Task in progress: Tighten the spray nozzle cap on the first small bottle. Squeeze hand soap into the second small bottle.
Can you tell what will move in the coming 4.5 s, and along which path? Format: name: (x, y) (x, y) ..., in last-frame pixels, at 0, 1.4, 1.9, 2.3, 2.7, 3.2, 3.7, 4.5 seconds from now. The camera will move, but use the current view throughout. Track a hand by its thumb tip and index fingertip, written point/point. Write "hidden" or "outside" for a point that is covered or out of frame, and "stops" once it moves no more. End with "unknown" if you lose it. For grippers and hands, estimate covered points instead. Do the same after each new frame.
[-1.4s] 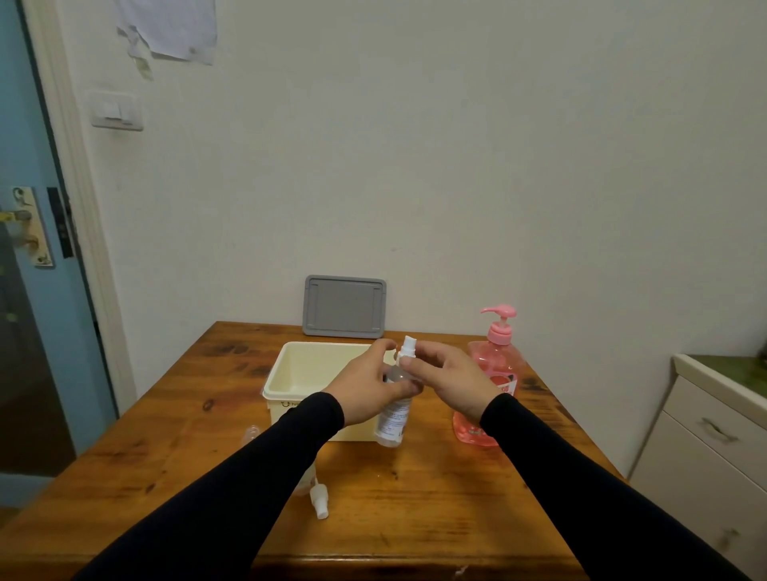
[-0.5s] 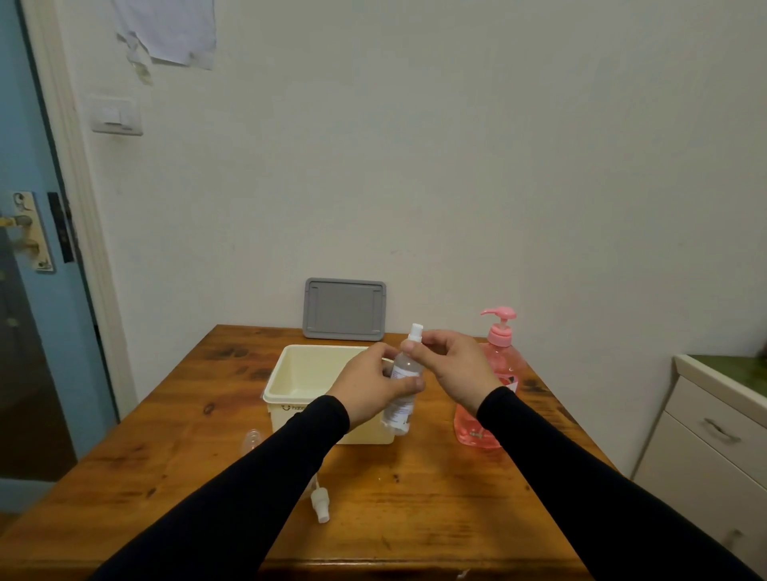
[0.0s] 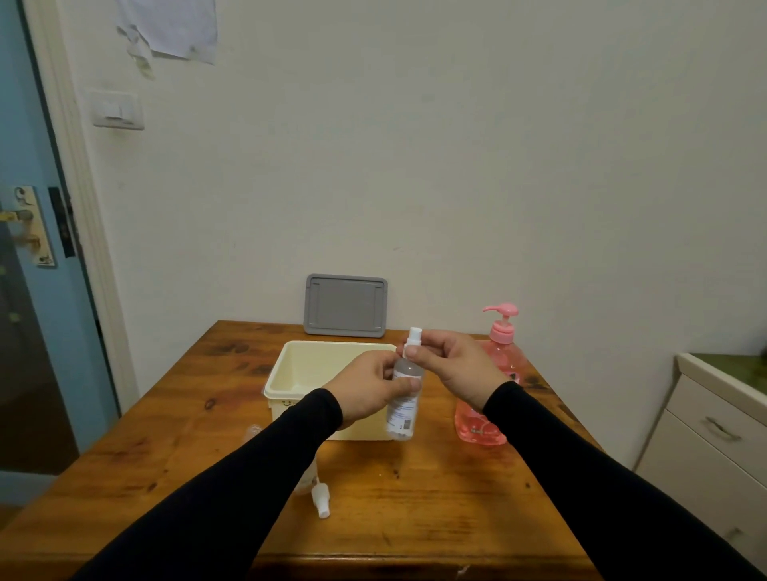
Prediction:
clear spray bottle with white label and nozzle: (405, 394) (405, 459) stops
small frosted bottle with blue logo: (306, 480) (306, 480) (306, 480) (306, 480) (297, 469) (317, 404) (417, 338) (483, 297)
left hand: (420, 376)/(419, 369) (425, 452)/(410, 431) (400, 439)/(393, 399) (337, 401)/(324, 371) (318, 444)/(311, 421) (338, 387)/(323, 364) (425, 340)/(414, 323) (484, 317)/(483, 299)
right hand: (406, 347)/(398, 343) (397, 421)/(406, 387) (405, 401)/(407, 373) (393, 380)/(394, 358) (390, 373)/(390, 355) (415, 341)/(414, 326) (497, 268)/(484, 278) (496, 275)/(492, 302)

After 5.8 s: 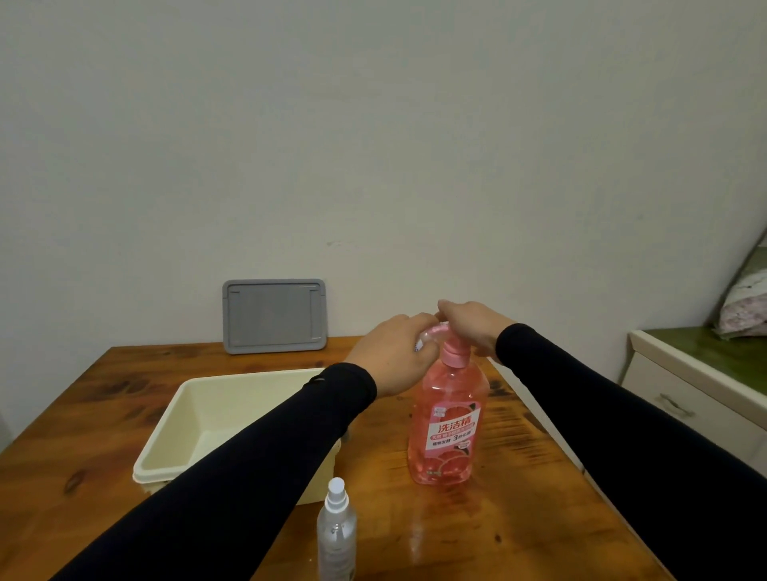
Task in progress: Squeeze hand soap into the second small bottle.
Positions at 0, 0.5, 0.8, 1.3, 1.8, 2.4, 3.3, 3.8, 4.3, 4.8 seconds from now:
right hand: (439, 310)/(432, 320) (436, 301)/(431, 322) (440, 307)/(431, 324) (438, 302)/(430, 322) (439, 301)/(429, 320) (440, 309)/(430, 328) (440, 296)/(431, 313) stops

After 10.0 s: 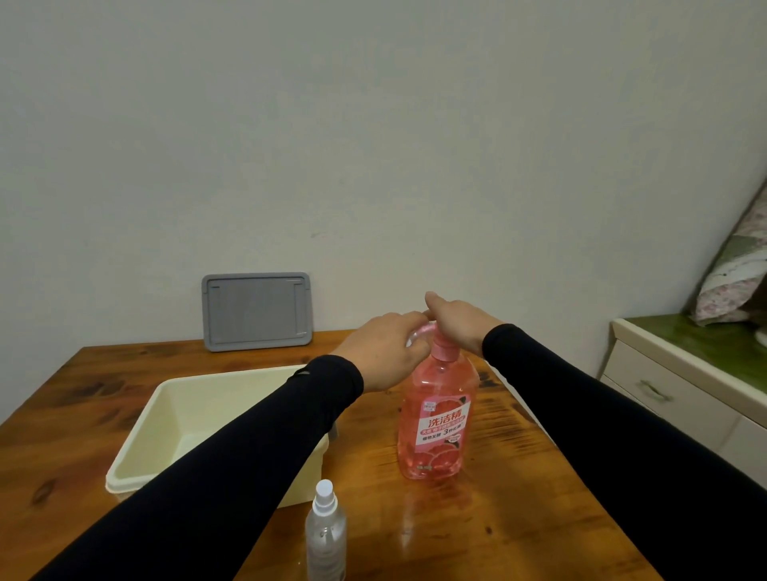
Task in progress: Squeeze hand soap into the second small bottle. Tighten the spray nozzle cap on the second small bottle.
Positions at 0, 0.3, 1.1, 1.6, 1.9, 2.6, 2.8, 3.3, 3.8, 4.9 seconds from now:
small frosted bottle with blue logo: (411, 340) (410, 329) (410, 340) (410, 340) (411, 334) (407, 329) (404, 330) (387, 357) (355, 354) (122, 502)
left hand: (427, 332)/(431, 310) (426, 324)/(429, 305) (425, 331)/(430, 309) (425, 330)/(429, 313) (425, 326)/(430, 306) (428, 320)/(431, 311) (428, 324)/(426, 313) (419, 337)/(411, 320) (382, 326)/(373, 309) (155, 452)/(144, 421)
right hand: (428, 293)/(420, 319) (426, 279)/(423, 301) (426, 287)/(424, 314) (427, 288)/(423, 314) (428, 283)/(422, 306) (429, 274)/(428, 301) (431, 270)/(429, 306) (432, 257)/(420, 284) (418, 238)/(404, 261) (190, 514)/(197, 477)

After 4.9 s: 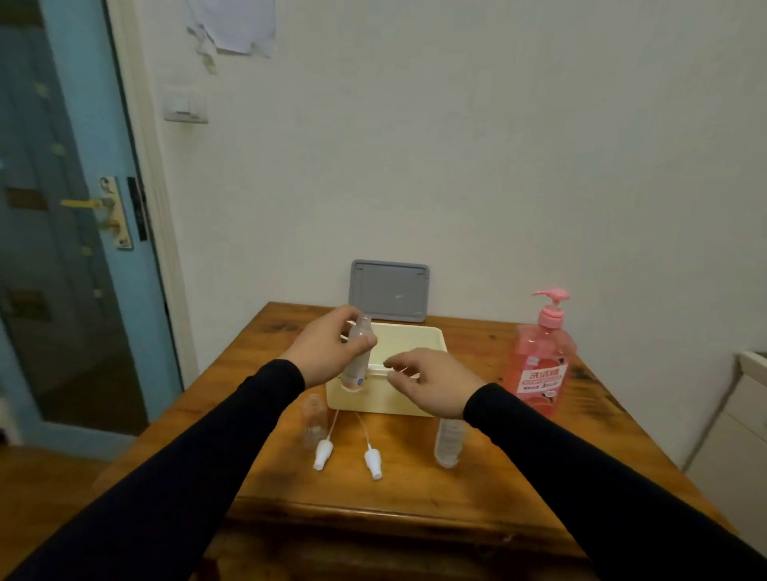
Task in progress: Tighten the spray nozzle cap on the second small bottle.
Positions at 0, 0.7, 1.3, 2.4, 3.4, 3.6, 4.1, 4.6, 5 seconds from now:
small frosted bottle with blue logo: (357, 355) (345, 377) (347, 372) (383, 383) (388, 381) stops
white spray nozzle with dip tube: (373, 462) (374, 470) (372, 391) (407, 317) (401, 330) (404, 327) (399, 326) stops
left hand: (376, 331)/(368, 316) (364, 354)/(356, 336) (366, 351)/(358, 333) (407, 365)/(394, 346) (409, 357)/(395, 334) (412, 361)/(400, 338) (407, 354)/(391, 324) stops
right hand: (387, 372)/(383, 361) (376, 461)/(353, 458) (369, 396)/(362, 379) (402, 324)/(398, 315) (398, 333)/(396, 351) (390, 334)/(405, 341) (395, 330)/(388, 346) (386, 322)/(379, 336) (385, 328)/(397, 332)

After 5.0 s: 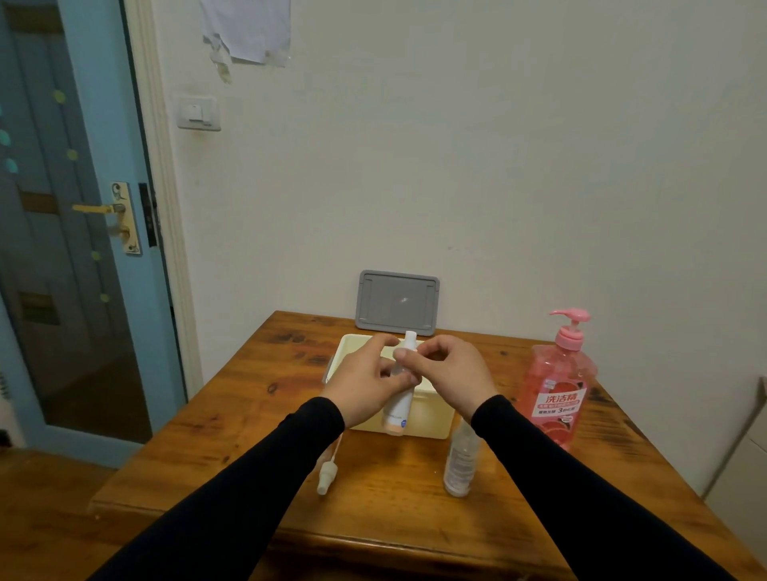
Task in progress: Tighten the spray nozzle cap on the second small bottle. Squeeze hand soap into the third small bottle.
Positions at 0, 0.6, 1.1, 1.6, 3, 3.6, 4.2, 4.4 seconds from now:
small frosted bottle with blue logo: (399, 399) (395, 402) (396, 403) (390, 430) (388, 451) stops
white spray nozzle with dip tube: (410, 343) (409, 351) (405, 353) (396, 382) (390, 413) (390, 413) (390, 413) hidden
small clear bottle: (319, 451) (319, 451) (319, 451) (319, 451) (319, 449) (329, 379) (499, 315) (528, 310)
left hand: (419, 373)/(401, 337) (415, 380)/(402, 339) (413, 378)/(408, 353) (406, 408)/(401, 389) (335, 419)/(311, 391) (338, 376)/(330, 364) (478, 332)/(461, 312) (507, 333)/(495, 313)
right hand: (397, 347)/(409, 351) (398, 357)/(401, 373) (393, 354)/(398, 376) (382, 379)/(393, 365) (432, 373)/(445, 350) (448, 356)/(459, 334) (524, 285)/(535, 273) (543, 275)/(553, 270)

